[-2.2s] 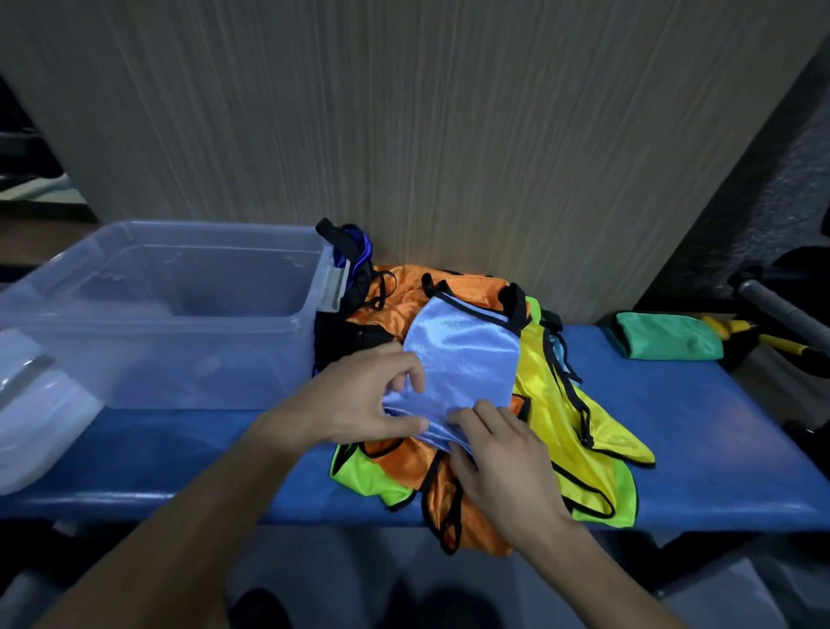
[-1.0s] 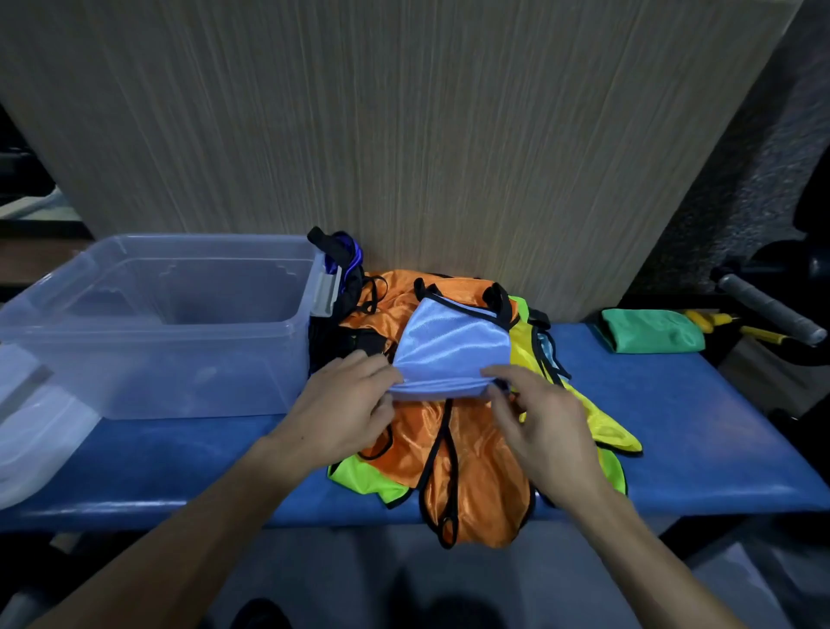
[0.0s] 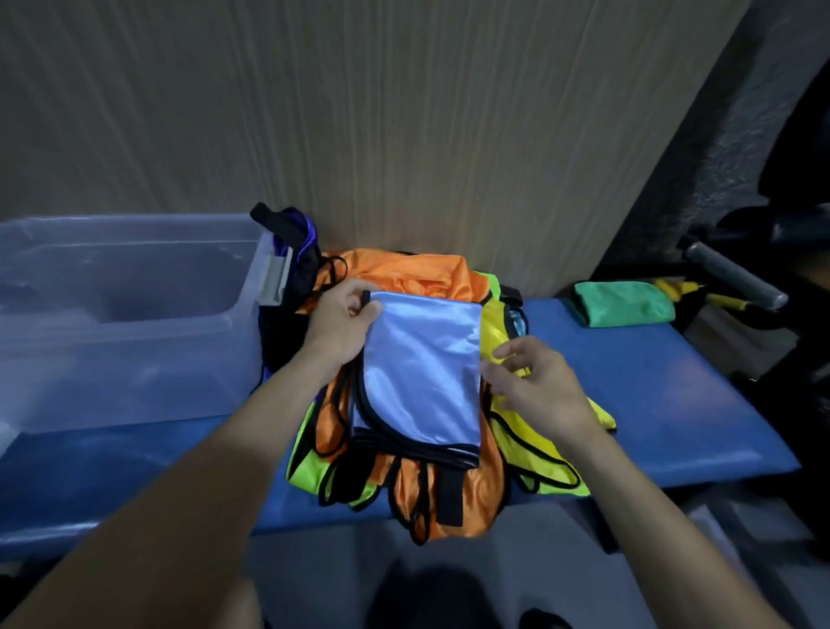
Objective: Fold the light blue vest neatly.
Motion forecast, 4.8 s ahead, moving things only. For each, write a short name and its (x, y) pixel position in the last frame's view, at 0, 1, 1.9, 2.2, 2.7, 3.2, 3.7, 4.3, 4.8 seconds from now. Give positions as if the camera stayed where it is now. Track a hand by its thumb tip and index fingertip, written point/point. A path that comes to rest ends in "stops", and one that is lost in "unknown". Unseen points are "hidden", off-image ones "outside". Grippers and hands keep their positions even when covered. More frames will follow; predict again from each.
left hand: (379, 303)/(384, 294) (368, 305)/(365, 294) (403, 323)/(402, 278) (461, 460)/(461, 434) (441, 471)/(447, 441) (442, 472)/(470, 438) (428, 467)/(444, 450) (365, 535)/(334, 477) (357, 512)/(362, 499)
right hand: (478, 364)/(492, 359) (476, 444)/(491, 441) (479, 436)/(493, 430) (466, 458)/(487, 432) (451, 544)/(469, 495) (472, 509)/(462, 492) (447, 432)/(454, 429) (445, 435)/(455, 440) (435, 499)/(425, 444)

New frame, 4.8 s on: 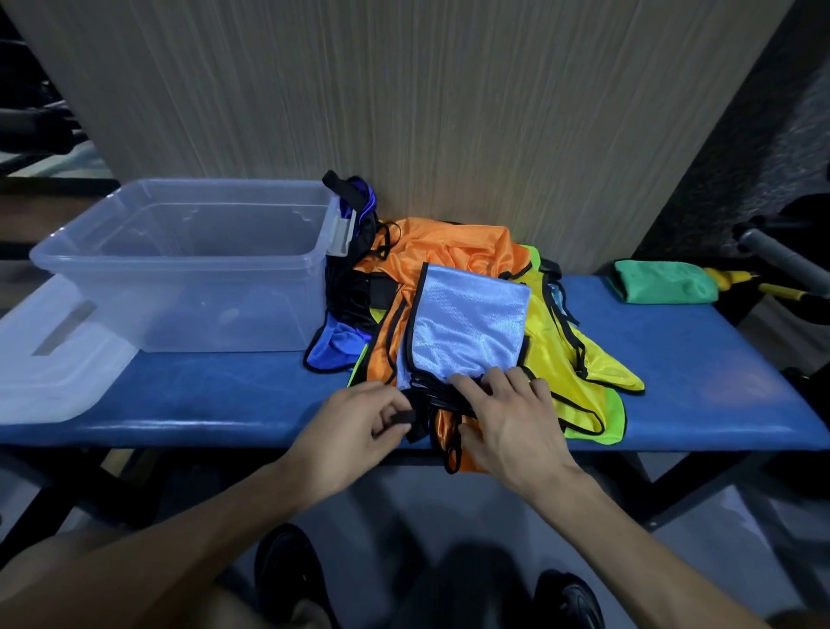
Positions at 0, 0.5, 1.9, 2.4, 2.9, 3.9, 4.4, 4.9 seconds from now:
light blue vest: (464, 335) (467, 334) (458, 354) (455, 360) (451, 360) (455, 357) (473, 362) (472, 362)
left hand: (403, 429)/(408, 418) (420, 442)/(410, 418) (421, 371)/(414, 377) (423, 332)/(398, 364) (422, 326)/(397, 343) (422, 304)/(438, 299) (467, 368)/(473, 319) (462, 366)/(464, 316)
right hand: (470, 432)/(463, 385) (466, 428)/(459, 380) (492, 377)/(484, 365) (496, 331)/(492, 336) (495, 327)/(488, 336) (494, 324)/(492, 324) (505, 332)/(529, 367) (503, 329)/(509, 355)

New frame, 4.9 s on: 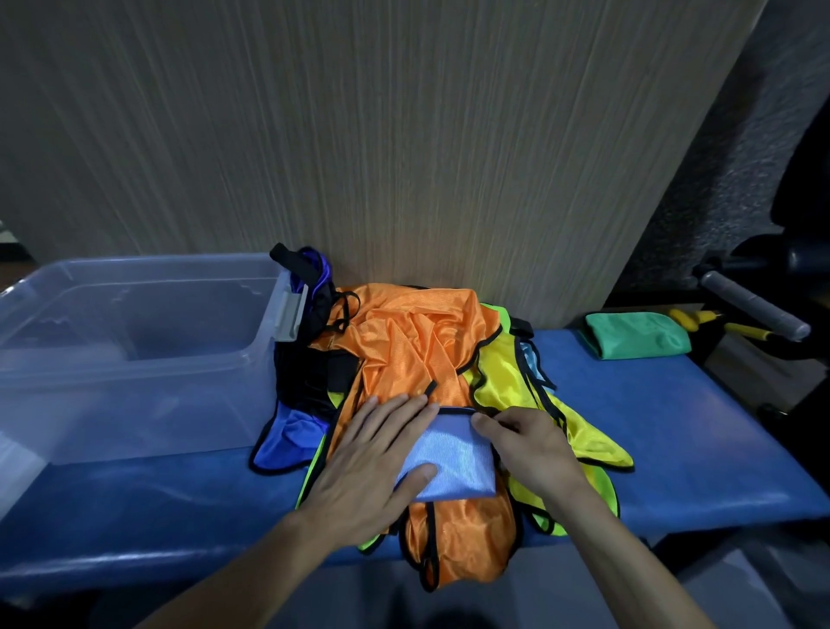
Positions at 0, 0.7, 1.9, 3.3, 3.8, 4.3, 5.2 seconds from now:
light blue vest: (444, 454) (443, 453) (443, 450) (635, 342) (650, 311) (646, 316) (648, 322)
left hand: (432, 461)/(431, 400) (430, 461)/(435, 405) (430, 456)/(432, 400) (605, 317)/(609, 310) (618, 299)/(609, 286) (636, 328)/(628, 319) (429, 389)/(428, 388)
right hand: (475, 411)/(484, 441) (486, 419)/(476, 413) (460, 419)/(475, 447) (670, 338)/(680, 331) (676, 309)/(685, 304) (663, 315)/(684, 294) (495, 417)/(486, 395)

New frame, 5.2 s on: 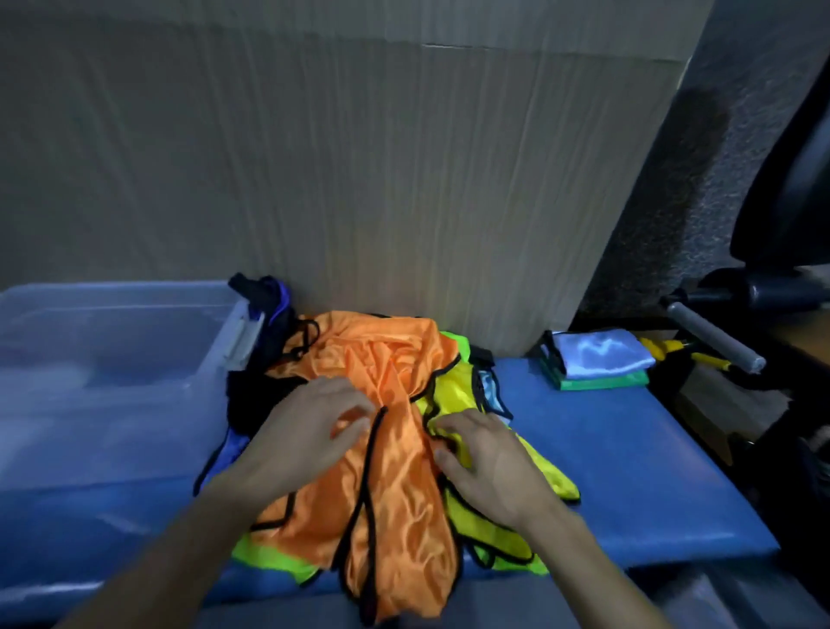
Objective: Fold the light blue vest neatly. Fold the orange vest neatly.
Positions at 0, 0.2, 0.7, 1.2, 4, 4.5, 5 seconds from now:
orange vest: (386, 441) (386, 441) (367, 436) (362, 414) hidden hidden (393, 457)
left hand: (371, 421)/(374, 419) (346, 512)/(331, 488) (320, 532)/(316, 536) (331, 280)/(330, 282) unknown
right hand: (438, 449)/(435, 426) (391, 492)/(405, 443) (362, 612)/(372, 520) outside/(397, 543) unknown

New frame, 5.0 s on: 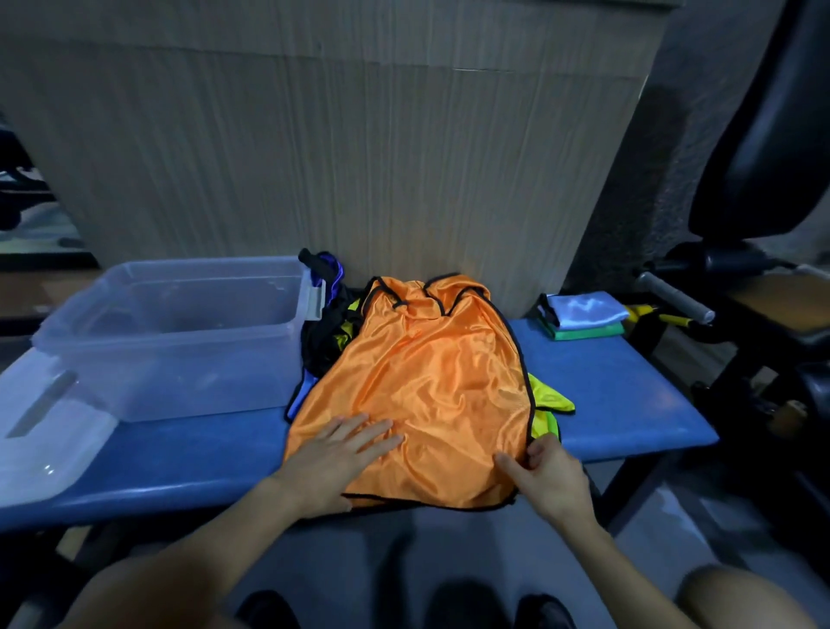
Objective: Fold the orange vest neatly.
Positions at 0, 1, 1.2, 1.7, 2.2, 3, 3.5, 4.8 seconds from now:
orange vest: (425, 396) (409, 353) (413, 338) (432, 327) (431, 380) (434, 350) (446, 323) (438, 342)
left hand: (353, 506)/(399, 429) (471, 395)/(477, 373) (473, 375)/(477, 374) (469, 366)/(466, 370) (456, 359)/(469, 357) (436, 334)/(440, 300) (336, 345)/(342, 331) (320, 343)/(328, 345)
right hand: (499, 454)/(532, 458) (490, 360)/(488, 367) (491, 365)/(498, 356) (525, 348)/(499, 334) (509, 353)/(513, 356) (495, 276)/(500, 292) (555, 216)/(557, 246) (554, 245)/(557, 268)

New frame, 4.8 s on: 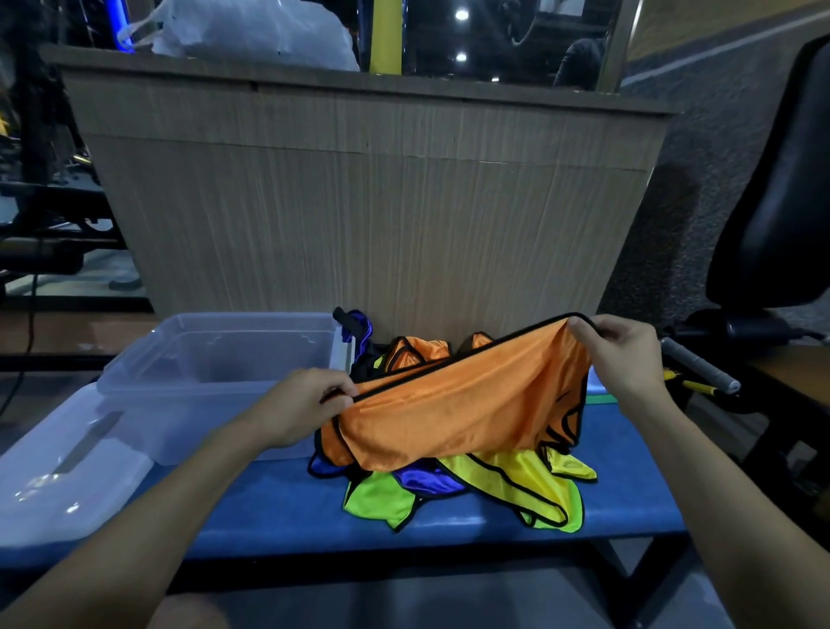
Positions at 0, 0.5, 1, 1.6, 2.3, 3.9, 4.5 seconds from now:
orange vest: (460, 405) (463, 264) (485, 377) (466, 418) (468, 438) (439, 449) (458, 460)
right hand: (571, 318)/(574, 339) (661, 182)/(662, 190) (711, 123)/(708, 140) (614, 258)/(621, 265) (598, 292)/(604, 300) (604, 343)/(592, 343) (594, 341)/(596, 341)

